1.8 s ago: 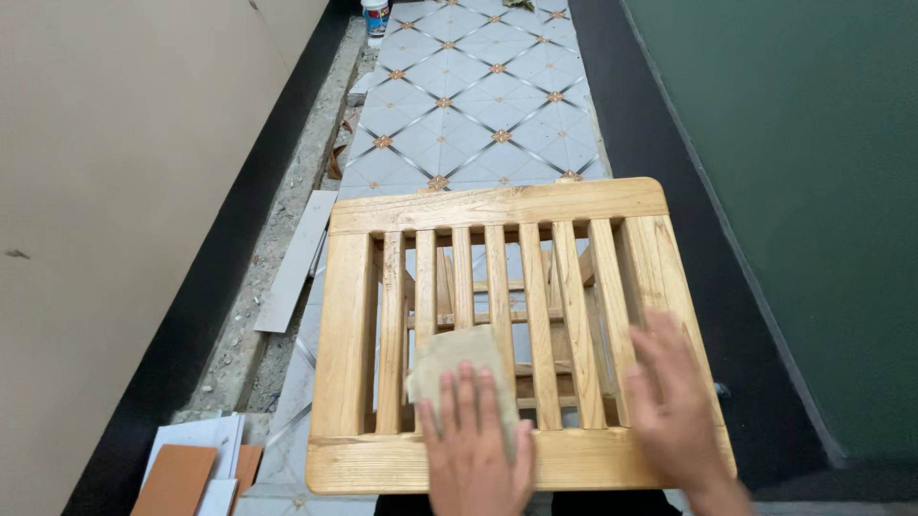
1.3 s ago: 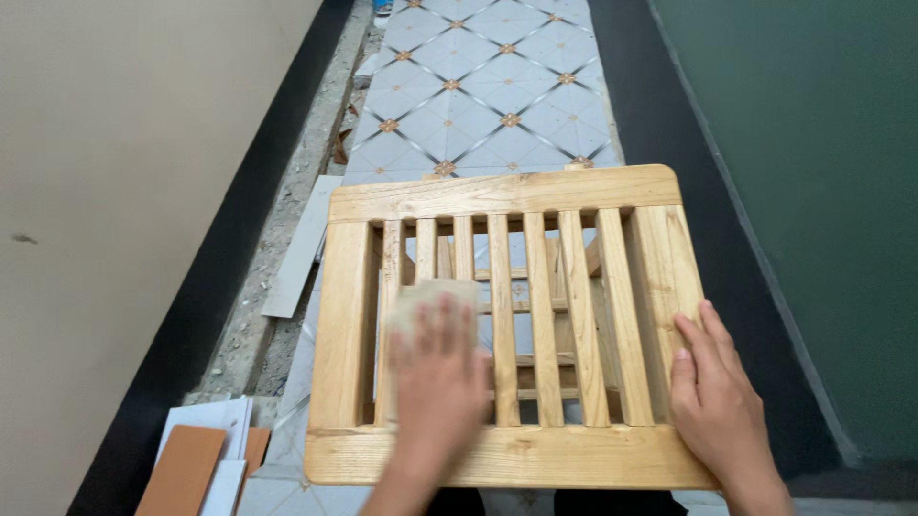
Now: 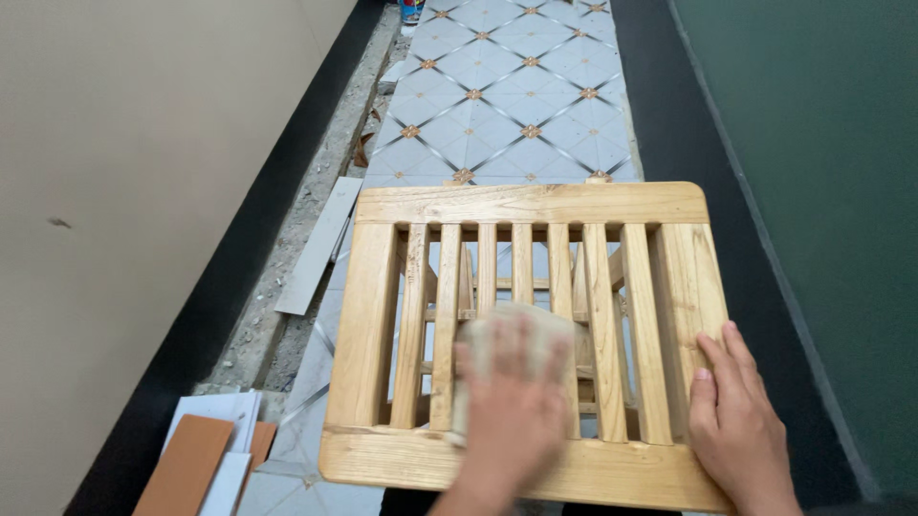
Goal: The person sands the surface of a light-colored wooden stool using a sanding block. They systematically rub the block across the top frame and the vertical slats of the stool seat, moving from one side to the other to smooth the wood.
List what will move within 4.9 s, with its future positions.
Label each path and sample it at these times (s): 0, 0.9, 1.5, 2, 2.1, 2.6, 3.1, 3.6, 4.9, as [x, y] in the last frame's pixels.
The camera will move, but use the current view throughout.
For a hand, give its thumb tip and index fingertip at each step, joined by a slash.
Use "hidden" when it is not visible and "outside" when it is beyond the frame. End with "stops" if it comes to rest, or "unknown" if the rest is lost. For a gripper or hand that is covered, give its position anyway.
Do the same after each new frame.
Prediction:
folded beige sanding pad: [516, 365] [549, 426] [477, 360] [346, 401] [390, 365] [425, 418] [548, 400] [359, 362] [410, 411]
left hand: [556, 387]/[561, 334] [588, 460]/[595, 406] [527, 356]/[490, 307] [390, 385]/[354, 346] [433, 358]/[403, 314] [463, 434]/[443, 380] [591, 422]/[583, 365] [402, 345]/[371, 305] [453, 421]/[429, 368]
right hand: [704, 372]/[705, 338] [713, 371]/[712, 336] [709, 370]/[709, 334] [707, 367]/[708, 331] [707, 367]/[707, 332] [673, 383]/[683, 337] [659, 385]/[670, 338] [659, 388]/[673, 342] [654, 383]/[667, 337]

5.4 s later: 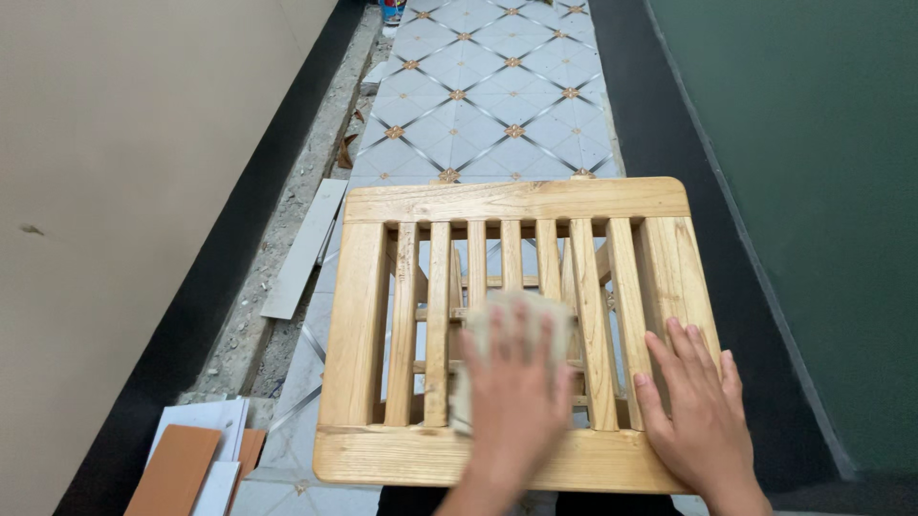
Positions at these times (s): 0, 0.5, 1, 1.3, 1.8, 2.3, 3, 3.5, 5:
folded beige sanding pad: [512, 358] [361, 405] [443, 317] [554, 329] [670, 389] [619, 463] [423, 326] [688, 380] [681, 355]
left hand: [571, 364]/[542, 308] [407, 412]/[374, 360] [504, 304]/[462, 257] [620, 351]/[598, 288] [726, 439]/[736, 384] [659, 512]/[683, 472] [475, 315]/[437, 270] [753, 440]/[753, 376] [746, 408]/[740, 337]
right hand: [644, 380]/[654, 334] [646, 381]/[654, 338] [645, 380]/[653, 337] [680, 368]/[696, 327] [803, 402]/[788, 354] [721, 395]/[712, 358] [675, 381]/[675, 345] [805, 391]/[800, 352] [800, 390]/[794, 338]

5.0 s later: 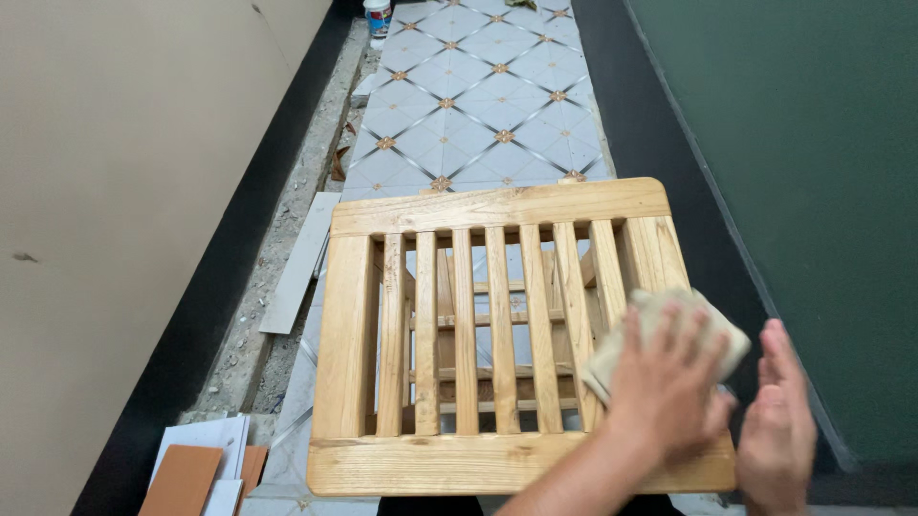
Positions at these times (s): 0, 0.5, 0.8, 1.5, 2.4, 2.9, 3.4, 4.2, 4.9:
folded beige sanding pad: [666, 351] [516, 458] [333, 390] [644, 398] [412, 307] [672, 389] [540, 459] [666, 356] [386, 429]
left hand: [730, 401]/[723, 331] [570, 501]/[556, 437] [380, 367]/[343, 327] [694, 452]/[703, 391] [461, 289]/[426, 252] [735, 442]/[747, 386] [573, 488]/[593, 446] [734, 403]/[728, 329] [432, 438]/[401, 387]
right hand: [778, 382]/[774, 330] [696, 370]/[701, 324] [654, 381]/[662, 338] [759, 390]/[745, 339] [676, 383]/[679, 338] [770, 407]/[768, 355] [658, 370]/[660, 325] [756, 371]/[737, 325] [675, 360]/[668, 322]

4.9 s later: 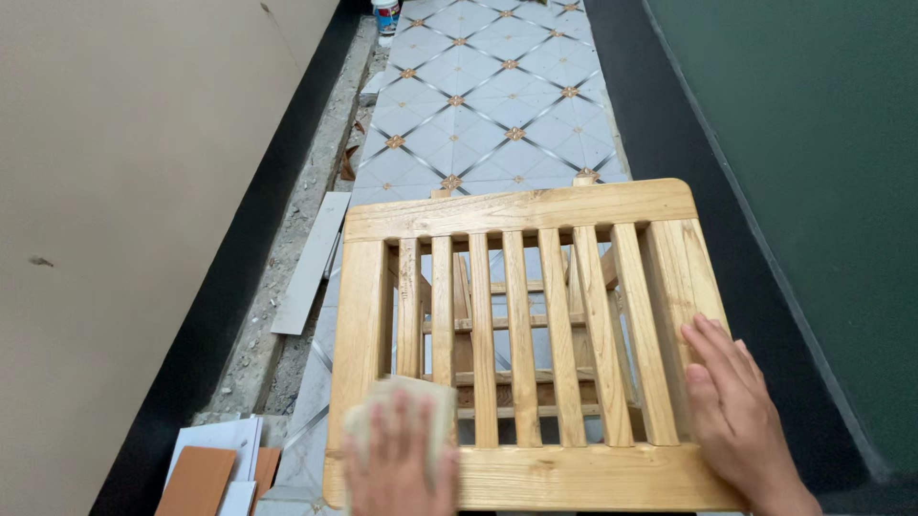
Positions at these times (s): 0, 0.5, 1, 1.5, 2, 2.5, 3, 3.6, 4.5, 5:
folded beige sanding pad: [402, 437] [590, 332] [688, 478] [352, 378] [554, 275] [548, 455] [423, 303] [591, 458] [586, 356] [442, 441]
left hand: [447, 446]/[415, 394] [660, 352]/[634, 289] outside/[764, 499] [394, 360]/[365, 319] [615, 290]/[601, 235] [604, 492]/[600, 432] [476, 286]/[434, 245] [640, 505]/[645, 443] [657, 383]/[606, 309] [481, 470]/[447, 411]
right hand: [696, 367]/[688, 328] [754, 368]/[741, 322] [773, 350]/[765, 306] [685, 369]/[685, 329] [716, 369]/[714, 328] [707, 374]/[699, 335] [703, 379]/[700, 335] [737, 375]/[732, 325] [721, 371]/[720, 325] [720, 371]/[719, 325]

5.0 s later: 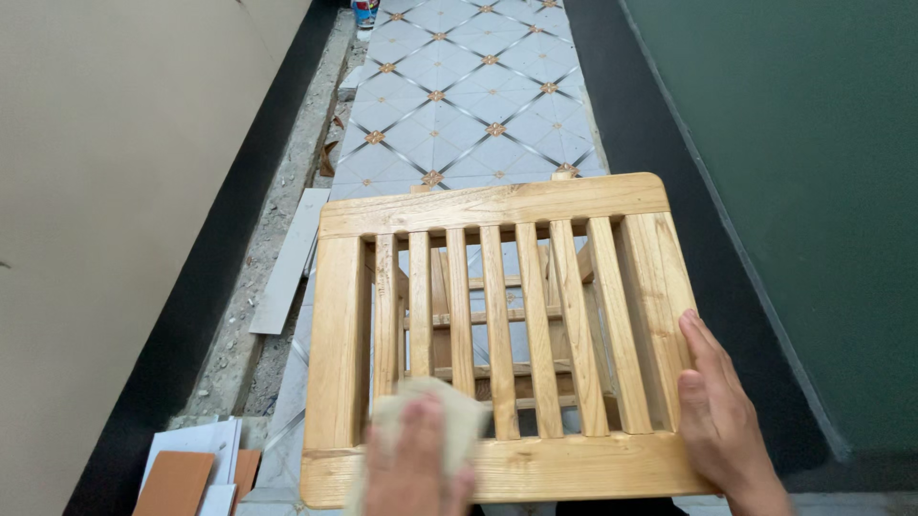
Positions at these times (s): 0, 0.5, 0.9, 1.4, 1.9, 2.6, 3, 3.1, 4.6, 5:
folded beige sanding pad: [420, 441] [481, 328] [582, 452] [329, 404] [597, 388] [332, 414] [584, 349] [601, 384] [614, 437] [566, 400]
left hand: [459, 469]/[425, 411] [546, 318]/[501, 261] [642, 506]/[626, 427] [382, 371]/[323, 344] [663, 444]/[644, 359] [389, 380]/[328, 350] [651, 373]/[626, 307] [667, 423]/[656, 353] [606, 513]/[615, 493] [485, 423]/[470, 369]
right hand: [691, 365]/[690, 321] [679, 368]/[684, 322] [701, 368]/[696, 323] [690, 371]/[694, 324] [705, 372]/[698, 325] [697, 368]/[694, 324] [696, 371]/[696, 325] [703, 373]/[695, 326] [595, 472]/[590, 404] [523, 386]/[523, 319]

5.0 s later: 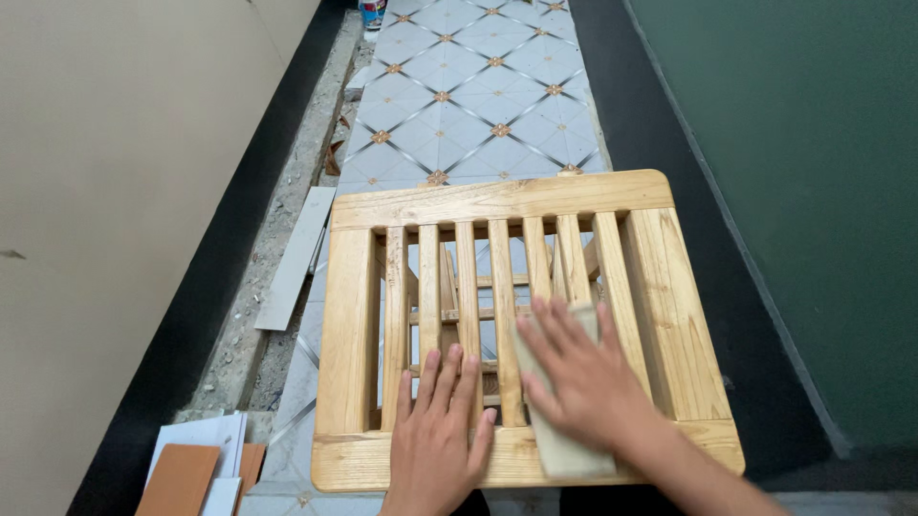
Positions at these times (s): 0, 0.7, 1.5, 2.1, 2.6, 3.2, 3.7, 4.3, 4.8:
folded beige sanding pad: [565, 387] [581, 418] [600, 224] [346, 339] [529, 420] [470, 372] [437, 344] [649, 309] [412, 254]
left hand: [486, 412]/[471, 359] [464, 407]/[449, 357] [464, 404]/[413, 353] [379, 433]/[336, 403] [369, 374]/[347, 336] [337, 375]/[319, 342] [343, 368]/[328, 337] [368, 381]/[345, 342] [366, 378]/[324, 337]
right hand: [523, 374]/[523, 309] [541, 412]/[544, 343] [564, 192]/[588, 152] [292, 353]/[291, 311] [499, 453]/[482, 391] [419, 358]/[422, 298] [397, 334]/[398, 282] [619, 282]/[637, 234] [379, 238]/[394, 196]

